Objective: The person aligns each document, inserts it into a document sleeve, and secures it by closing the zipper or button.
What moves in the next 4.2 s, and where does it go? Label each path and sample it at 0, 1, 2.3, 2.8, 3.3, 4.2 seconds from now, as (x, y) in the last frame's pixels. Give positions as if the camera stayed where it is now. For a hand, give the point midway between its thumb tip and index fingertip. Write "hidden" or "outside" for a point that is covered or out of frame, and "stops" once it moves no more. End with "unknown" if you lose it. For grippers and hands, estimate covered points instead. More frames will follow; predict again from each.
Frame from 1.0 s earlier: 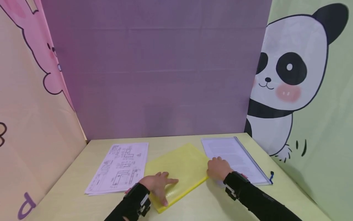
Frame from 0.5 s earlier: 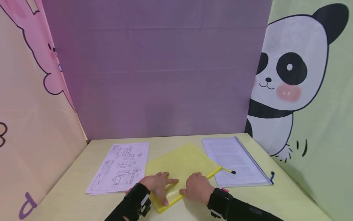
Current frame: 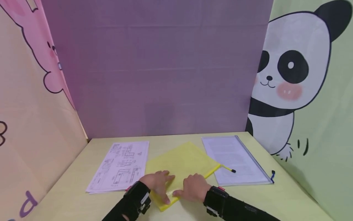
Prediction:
right hand: (183, 193) (198, 184) (194, 181) stops

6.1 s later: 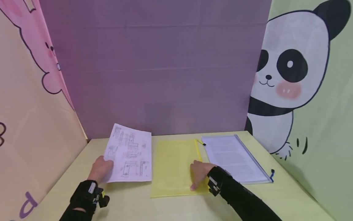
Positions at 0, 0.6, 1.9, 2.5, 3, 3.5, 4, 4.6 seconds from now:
yellow zippered document sleeve: (177, 167) (176, 167) (177, 175) (177, 175) (178, 172) (172, 171) (159, 167) (145, 167)
white technical drawing document: (133, 155) (144, 146) (172, 137) (177, 139) (189, 132) (192, 133) (197, 136) (200, 139)
right hand: (193, 178) (187, 172) (183, 146) (187, 151) (200, 146) (203, 147) (208, 149) (212, 151)

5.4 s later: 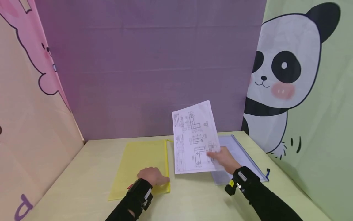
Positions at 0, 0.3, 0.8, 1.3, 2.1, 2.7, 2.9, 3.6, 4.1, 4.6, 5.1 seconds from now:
white technical drawing document: (196, 138) (194, 139) (195, 139) (194, 137) (187, 148) (185, 155) (184, 157) (183, 160) (180, 161) (177, 161) (177, 162)
right hand: (207, 150) (206, 151) (205, 151) (203, 150) (195, 158) (193, 165) (192, 166) (191, 167) (189, 168) (185, 169) (191, 170)

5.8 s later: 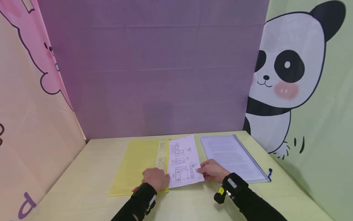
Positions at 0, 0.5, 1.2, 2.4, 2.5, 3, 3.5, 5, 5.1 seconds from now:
white technical drawing document: (178, 161) (175, 162) (172, 161) (167, 162) (167, 162) (166, 162) (162, 163) stops
right hand: (196, 170) (194, 171) (191, 173) (187, 173) (187, 173) (187, 173) (183, 175) stops

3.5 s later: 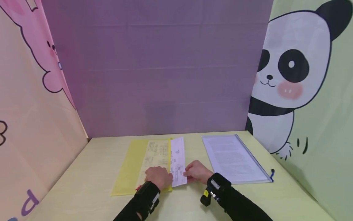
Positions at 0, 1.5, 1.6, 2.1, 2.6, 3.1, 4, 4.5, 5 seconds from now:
white technical drawing document: (164, 162) (161, 163) (162, 163) (160, 162) (159, 162) (158, 162) (156, 163) (154, 163) (151, 163)
right hand: (184, 175) (182, 175) (182, 175) (182, 175) (181, 175) (180, 175) (178, 175) (177, 175) (173, 175)

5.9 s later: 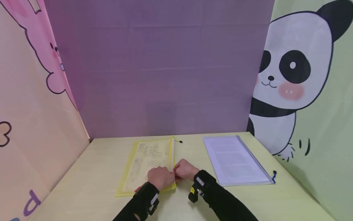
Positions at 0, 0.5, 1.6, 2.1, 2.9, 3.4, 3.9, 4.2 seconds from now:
yellow zippered document sleeve: (149, 166) (149, 166) (154, 165) (159, 166) (163, 169) stops
white technical drawing document: (152, 164) (150, 164) (155, 163) (159, 164) (164, 167) stops
left hand: (170, 176) (170, 177) (170, 180) (168, 184) (163, 188) stops
right hand: (175, 175) (174, 174) (182, 168) (196, 160) (206, 163) (207, 162) (206, 160) (204, 158)

